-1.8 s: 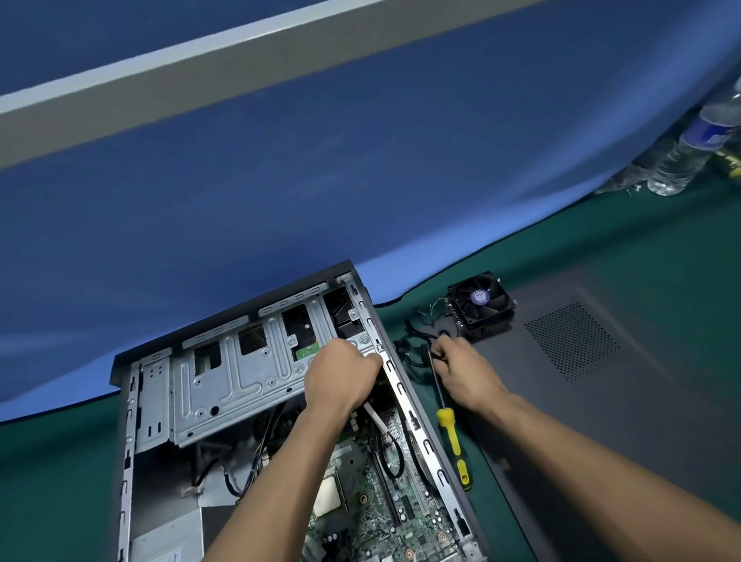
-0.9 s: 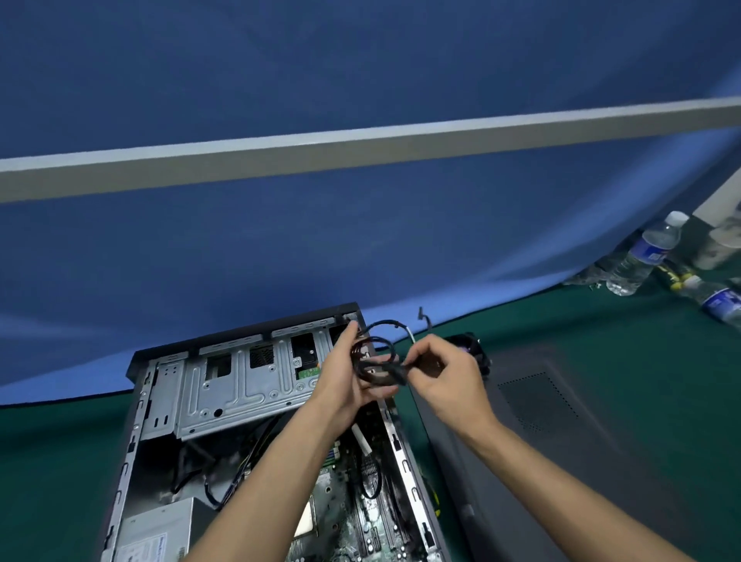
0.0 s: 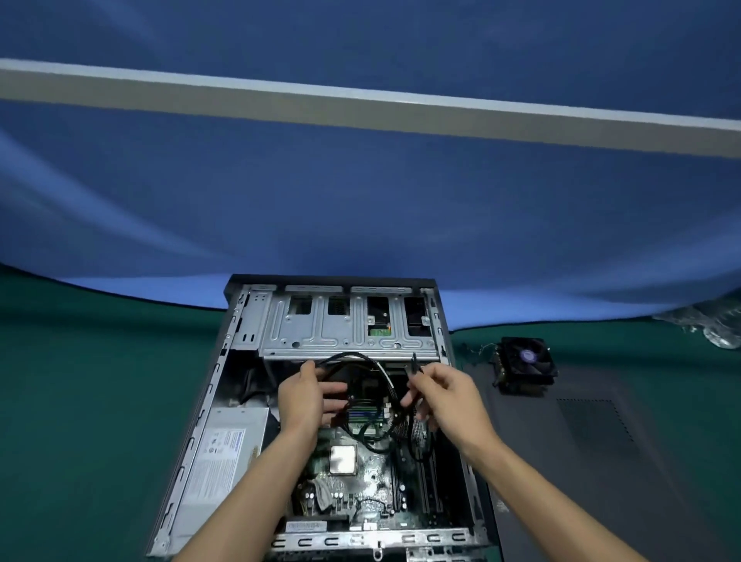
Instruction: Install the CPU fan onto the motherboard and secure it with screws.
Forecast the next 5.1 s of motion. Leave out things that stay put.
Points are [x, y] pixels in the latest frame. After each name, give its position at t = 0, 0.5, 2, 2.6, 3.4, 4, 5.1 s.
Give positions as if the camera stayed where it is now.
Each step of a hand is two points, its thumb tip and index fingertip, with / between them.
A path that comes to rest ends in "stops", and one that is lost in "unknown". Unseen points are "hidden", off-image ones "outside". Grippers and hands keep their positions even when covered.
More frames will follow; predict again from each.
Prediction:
coiled black data cable: [370, 406] [366, 406] [373, 402] [382, 405] [413, 417] stops
left hand: [307, 363]/[326, 371] [314, 387]/[327, 390] [334, 392]/[339, 400] [350, 389]/[334, 399] [415, 378]/[419, 395] [409, 374]/[406, 396] [404, 382]/[418, 400]
right hand: [412, 375]/[412, 394] [399, 385]/[405, 397] [426, 375]/[419, 401] stops

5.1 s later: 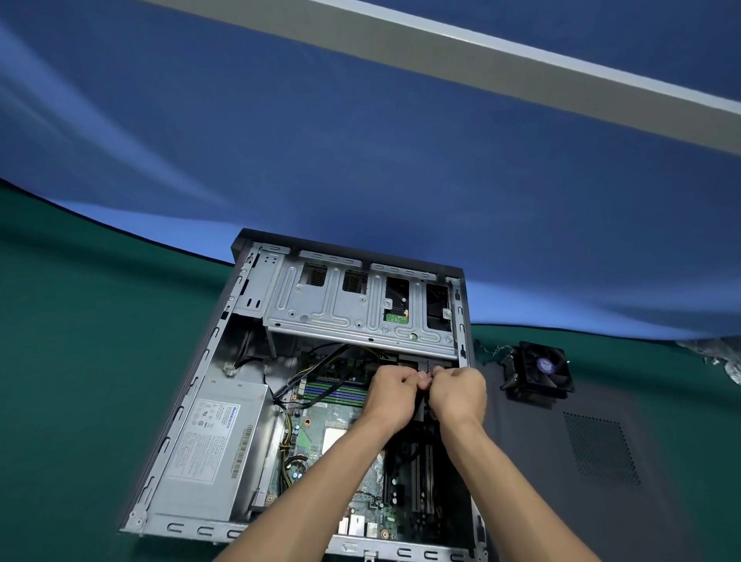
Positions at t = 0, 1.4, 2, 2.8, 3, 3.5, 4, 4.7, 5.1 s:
coiled black data cable: [420, 415] [387, 412] [358, 404] [376, 401] [391, 396] [370, 397] [371, 415] [374, 421] [384, 427]
left hand: [415, 377]/[431, 403] [361, 389]/[361, 403] [344, 382]/[347, 399] [366, 405]/[376, 399] [338, 379]/[341, 384] [356, 389]/[362, 388] [368, 403]/[384, 395] [362, 392]/[368, 368] [377, 390]/[379, 375]
right hand: [440, 373]/[426, 384] [433, 362]/[436, 367] [348, 365]/[360, 395] [373, 366]/[372, 388] [395, 360]/[398, 372] [385, 376]/[375, 381] [361, 381]/[370, 397] [365, 377]/[368, 383] [371, 376]/[371, 381]

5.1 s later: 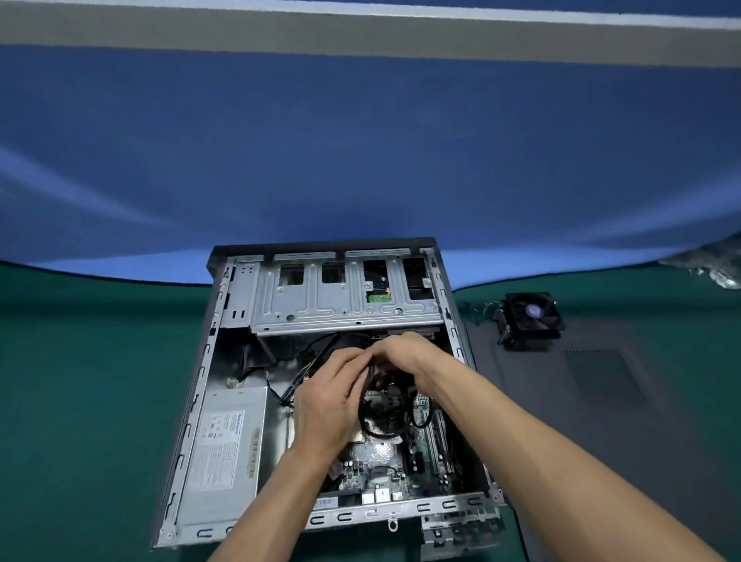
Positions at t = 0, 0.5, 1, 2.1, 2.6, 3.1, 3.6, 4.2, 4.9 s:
coiled black data cable: [384, 400] [362, 362] [368, 366] [363, 361] [361, 355] [361, 353] [357, 358] [360, 360] [362, 362]
left hand: [368, 366]/[369, 352] [333, 381]/[348, 370] [357, 357]/[358, 352] [349, 355]/[342, 372] [332, 361]/[339, 371] [342, 349]/[348, 355] [344, 352]/[342, 348] [344, 350]/[347, 343] [353, 354]/[350, 350]
right hand: [364, 356]/[364, 361] [425, 313]/[436, 330] [442, 334]/[454, 328] [445, 339]/[453, 331] [449, 341]/[453, 331] [449, 342]/[454, 331] [450, 342]/[454, 331] [449, 343]/[453, 331] [449, 342]/[454, 338]

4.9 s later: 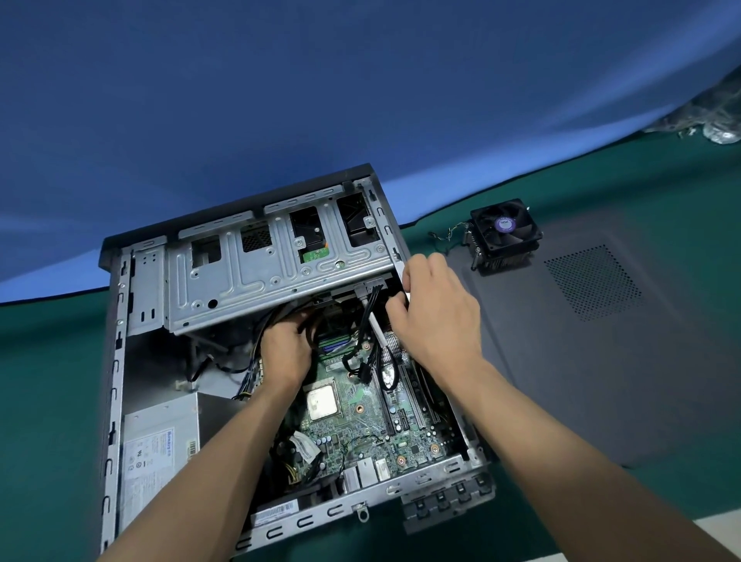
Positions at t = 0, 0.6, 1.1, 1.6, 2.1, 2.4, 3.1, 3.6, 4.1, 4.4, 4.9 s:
coiled black data cable: [324, 327] [322, 323] [317, 318] [311, 311] [310, 310] [314, 317] [328, 327] [323, 315] [328, 322] [317, 321] [324, 323]
left hand: [311, 321]/[308, 316] [309, 315]/[311, 303] [295, 323]/[299, 309] [289, 318]/[291, 313] [282, 320]/[278, 308] [297, 322]/[299, 312] [307, 325]/[310, 325] [291, 324]/[301, 335] [307, 318]/[303, 331] [299, 326]/[299, 348] [302, 319]/[297, 324]
right hand: [403, 289]/[409, 282] [406, 288]/[410, 282] [404, 287]/[410, 282] [403, 287]/[411, 282] [404, 286]/[411, 281] [403, 283]/[411, 281] [414, 263]/[426, 279] [418, 266]/[427, 282] [416, 264]/[425, 283] [411, 262]/[427, 285] [402, 261]/[425, 284]

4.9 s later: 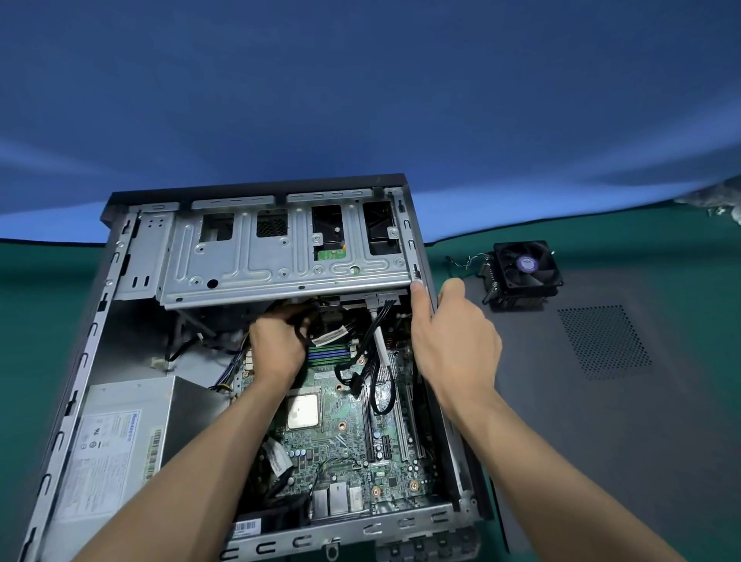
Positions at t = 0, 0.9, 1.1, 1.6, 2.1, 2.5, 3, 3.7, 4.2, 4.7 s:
black CPU fan with heatsink: [523, 273] [523, 273] [523, 273] [523, 273] [523, 273] [523, 273] [531, 269] [508, 258] [424, 241] [295, 347]
left hand: [300, 318]/[294, 322] [304, 314]/[310, 301] [305, 313]/[305, 306] [304, 320]/[295, 328] [300, 347]/[313, 329] [393, 262]/[380, 283] [399, 249]/[392, 271] [396, 258]/[397, 272] [296, 296]/[308, 298] [198, 293]/[245, 331]
right hand: [422, 279]/[441, 309] [423, 280]/[442, 309] [424, 281]/[442, 307] [424, 281]/[443, 305] [421, 281]/[438, 317] [432, 274]/[444, 294] [501, 289]/[495, 227] [499, 279]/[503, 212] [394, 285]/[431, 164] [213, 425]/[289, 275]

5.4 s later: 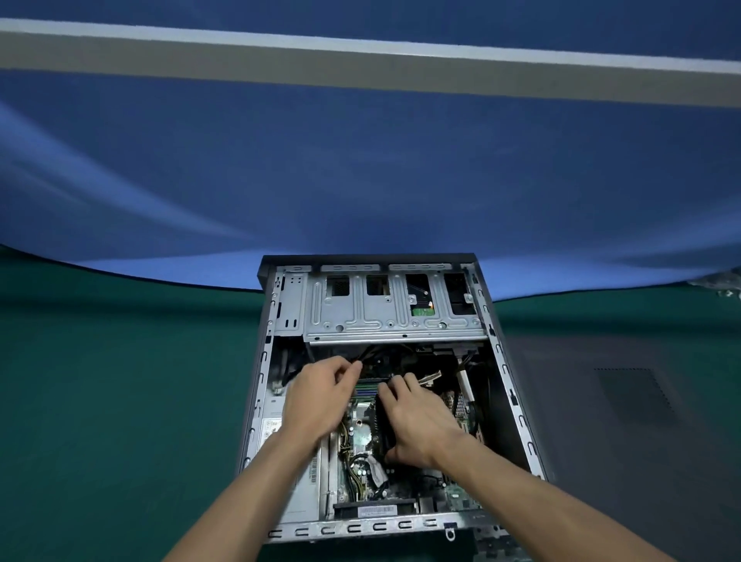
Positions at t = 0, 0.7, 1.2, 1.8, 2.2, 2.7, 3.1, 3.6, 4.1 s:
left hand: [356, 358]/[357, 380] [343, 367]/[342, 379] [332, 382]/[327, 391] [339, 401]/[328, 408] [342, 401]/[331, 400] [355, 406]/[349, 409] [337, 395]/[341, 396] [336, 378]/[345, 383] [351, 386]/[359, 383]
right hand: [381, 447]/[378, 373] [368, 449]/[364, 383] [368, 440]/[368, 391] [379, 385]/[382, 388] [379, 383]/[379, 390] stops

